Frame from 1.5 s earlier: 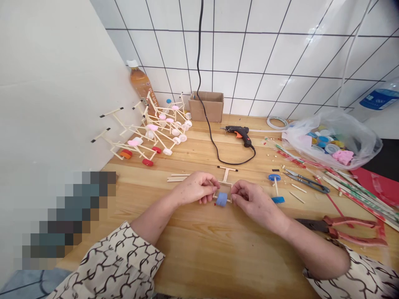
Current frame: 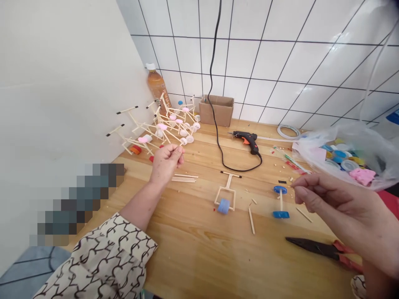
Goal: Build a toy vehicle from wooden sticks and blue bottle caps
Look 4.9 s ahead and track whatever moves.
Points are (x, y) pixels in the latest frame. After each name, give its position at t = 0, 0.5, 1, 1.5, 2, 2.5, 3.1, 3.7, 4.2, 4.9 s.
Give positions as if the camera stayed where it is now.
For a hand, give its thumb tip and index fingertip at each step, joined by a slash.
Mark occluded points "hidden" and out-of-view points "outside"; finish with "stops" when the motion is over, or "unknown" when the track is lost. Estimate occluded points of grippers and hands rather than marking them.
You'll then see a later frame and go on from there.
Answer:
axle with two blue bottle caps: (281, 202) (281, 202) (281, 202) (281, 202) (281, 202) (281, 205) (248, 192) (230, 191) (233, 196) (235, 200)
left hand: (183, 149)/(185, 154) (190, 154)/(189, 159) (198, 159)/(189, 168) (196, 162)/(195, 165) (195, 162)/(194, 164) (197, 161)/(197, 161) (243, 213)/(232, 184) (232, 200)/(232, 185) (234, 206)/(240, 187) (236, 210)/(237, 209)
right hand: (296, 191)/(296, 192) (286, 189)/(286, 193) (285, 174)/(285, 177) (291, 164)/(292, 171) (283, 174)/(283, 176) (281, 191)/(279, 194) (261, 187)/(257, 188) (240, 196)/(233, 200) (246, 200)/(241, 214) (246, 209)/(233, 203)

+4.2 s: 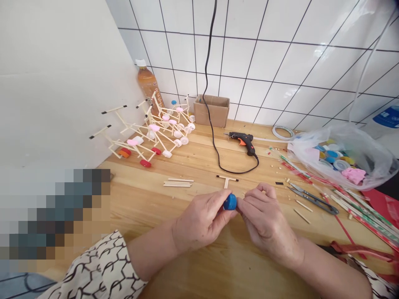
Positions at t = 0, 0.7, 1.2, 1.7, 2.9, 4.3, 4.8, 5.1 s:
axle with two blue bottle caps: (233, 203) (235, 207) (234, 206) (234, 206) (262, 186) (272, 185) (275, 186) (275, 186)
left hand: (234, 213)/(240, 193) (236, 218)/(237, 216) (237, 216)/(235, 212) (235, 216)/(233, 214) (224, 196)/(225, 190) (202, 172)/(202, 170) (178, 176)/(179, 176) (179, 181)/(181, 179)
right hand: (247, 206)/(242, 222) (247, 216)/(233, 210) (247, 212)/(236, 212) (248, 208)/(240, 217) (257, 186)/(256, 192) (281, 186)/(278, 192) (286, 179)/(287, 186) (270, 192)/(272, 196)

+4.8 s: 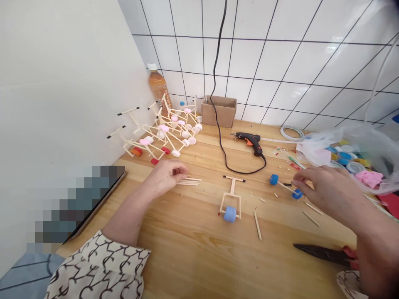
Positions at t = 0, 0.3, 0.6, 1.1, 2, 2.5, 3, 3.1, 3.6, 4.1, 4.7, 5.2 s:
short wooden stick: hidden hidden hidden hidden (191, 179) (188, 178) (191, 171) (196, 172) (227, 193) (234, 200) (231, 197) (212, 188)
short wooden stick: hidden hidden hidden hidden (191, 182) (188, 181) (191, 173) (196, 173) (225, 197) (232, 204) (232, 203) (253, 194)
left hand: (186, 175)/(187, 175) (187, 180)/(189, 178) (184, 179)/(186, 178) (183, 179)/(186, 179) (183, 179)/(185, 180) (181, 177)/(181, 182) (185, 173)/(186, 176) (192, 175)/(192, 178) (219, 197)/(217, 200) (226, 206)/(225, 211) (221, 198)/(221, 203) (210, 187)/(213, 188)
right hand: (295, 180)/(295, 187) (278, 193)/(280, 197) (261, 208)/(266, 220) (247, 216)/(244, 225) (243, 216)/(240, 224) (241, 215)/(240, 223) (240, 214)/(237, 222) (239, 214)/(236, 222) (236, 203)/(234, 199) (234, 206)/(233, 211) (234, 202)/(229, 207) (263, 200)/(264, 207)

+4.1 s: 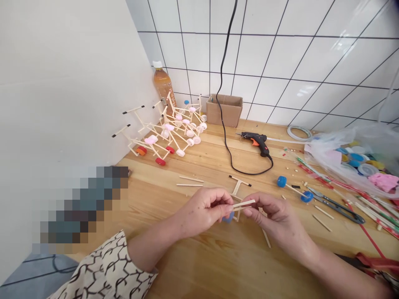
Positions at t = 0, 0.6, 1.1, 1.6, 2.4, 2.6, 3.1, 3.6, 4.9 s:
red-handled pliers: (357, 262) (357, 262) (357, 262) (357, 262) (357, 262) (357, 262) (357, 262) (353, 256) (261, 197)
short wooden stick: (243, 203) (239, 199) (219, 190) (215, 183) (213, 182) (213, 182) (213, 181) (222, 184) (223, 191)
short wooden stick: (242, 208) (242, 207) (263, 196) (260, 217) stops
left hand: (235, 208)/(233, 213) (229, 200)/(229, 205) (217, 188)/(220, 190) (214, 178)/(214, 182) (217, 183)/(217, 191) (217, 184)/(219, 187) (224, 186)/(221, 185) (230, 195)/(232, 194) (226, 194)/(229, 197)
right hand: (244, 209)/(242, 214) (243, 205)/(237, 209) (272, 203)/(272, 210) (280, 186)/(276, 189) (259, 145)/(262, 144) (262, 147)/(267, 155) unknown

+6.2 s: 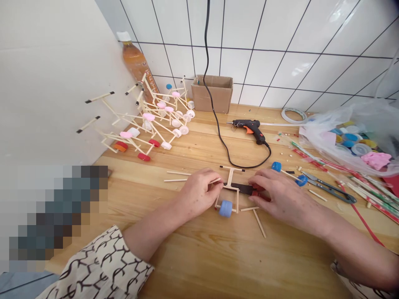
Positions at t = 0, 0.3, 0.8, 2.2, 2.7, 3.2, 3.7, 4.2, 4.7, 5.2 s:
short wooden stick: (215, 180) (210, 178) (206, 168) (224, 182) (225, 185) (225, 186) (225, 187) (218, 184) (221, 190) (221, 190)
left hand: (220, 184)/(223, 188) (218, 182)/(220, 185) (213, 169)/(218, 175) (223, 187)/(224, 192) (226, 188)/(229, 193) (227, 187)/(230, 192) (227, 187)/(231, 191) (221, 185)/(223, 188) (224, 193)/(226, 190) (221, 191)/(225, 192)
right hand: (254, 193)/(249, 190) (257, 192)/(254, 188) (295, 158)/(294, 158) (262, 196)/(258, 192) (255, 196)/(253, 192) (256, 196)/(253, 193) (257, 196)/(252, 192) stops

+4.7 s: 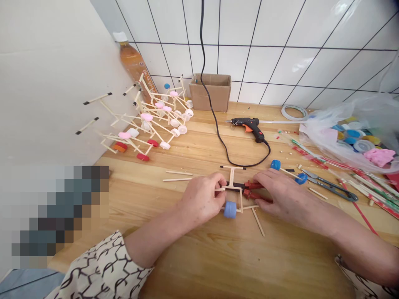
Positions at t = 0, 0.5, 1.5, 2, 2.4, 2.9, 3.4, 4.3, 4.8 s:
black hot glue gun: (250, 125) (250, 125) (250, 125) (250, 125) (249, 124) (259, 97) (348, 108) (271, 178) (267, 181)
short wooden stick: (219, 189) (219, 189) (222, 187) (209, 167) (200, 165) (202, 173) (212, 175) (219, 185) (221, 185)
left hand: (223, 192)/(225, 189) (220, 190)/(223, 191) (225, 188)/(228, 192) (217, 167)/(223, 173) (208, 165)/(217, 168) (205, 164)/(216, 170) (216, 179)/(218, 186) (223, 186)/(225, 192) (224, 186)/(227, 192)
right hand: (255, 195)/(251, 191) (255, 197)/(251, 193) (254, 197)/(251, 193) (266, 137)/(267, 140) (249, 129)/(251, 126) (271, 116)/(271, 119) (329, 141)/(332, 125) (280, 196)/(263, 177) (279, 201)/(265, 185)

